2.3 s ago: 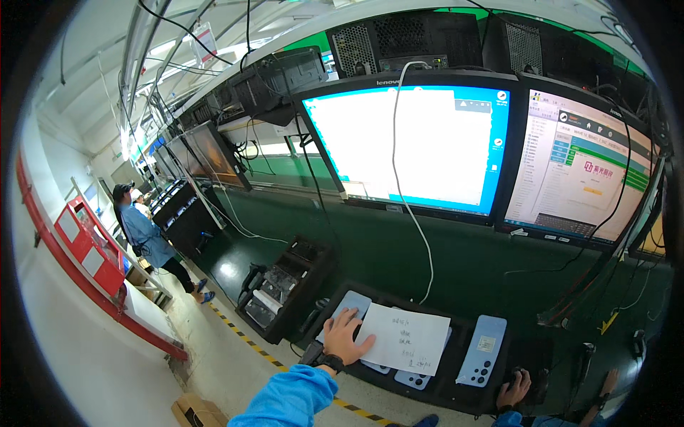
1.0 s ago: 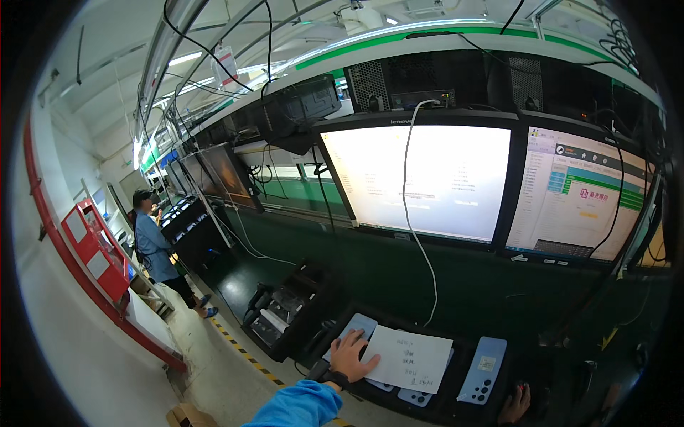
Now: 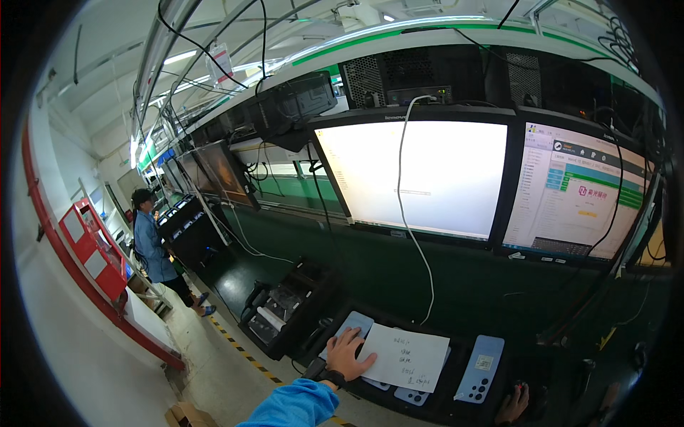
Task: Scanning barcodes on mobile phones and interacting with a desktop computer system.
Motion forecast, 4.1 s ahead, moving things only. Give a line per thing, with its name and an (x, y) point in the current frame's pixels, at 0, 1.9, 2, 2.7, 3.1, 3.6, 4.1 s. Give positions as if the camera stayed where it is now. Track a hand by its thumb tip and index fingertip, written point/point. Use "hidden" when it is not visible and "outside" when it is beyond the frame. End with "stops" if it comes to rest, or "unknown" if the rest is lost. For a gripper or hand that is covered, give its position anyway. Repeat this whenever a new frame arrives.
black handheld barcode scanner: (321, 326) (321, 326) (321, 326) (321, 326) (333, 340) (328, 348) (323, 343)
black computer mouse: (519, 389) (521, 390) (522, 390) hidden hidden hidden (465, 398)
left hand: (373, 356)/(363, 343) (368, 366)/(358, 352) (368, 366)/(358, 352) (330, 332)/(323, 316) (331, 352)/(324, 342) (320, 362)/(317, 359) (317, 360)/(315, 357)
right hand: (512, 395)/(517, 386) (511, 403)/(517, 392) (511, 403)/(518, 391) (463, 364)/(462, 360) (365, 343)/(379, 309) stops

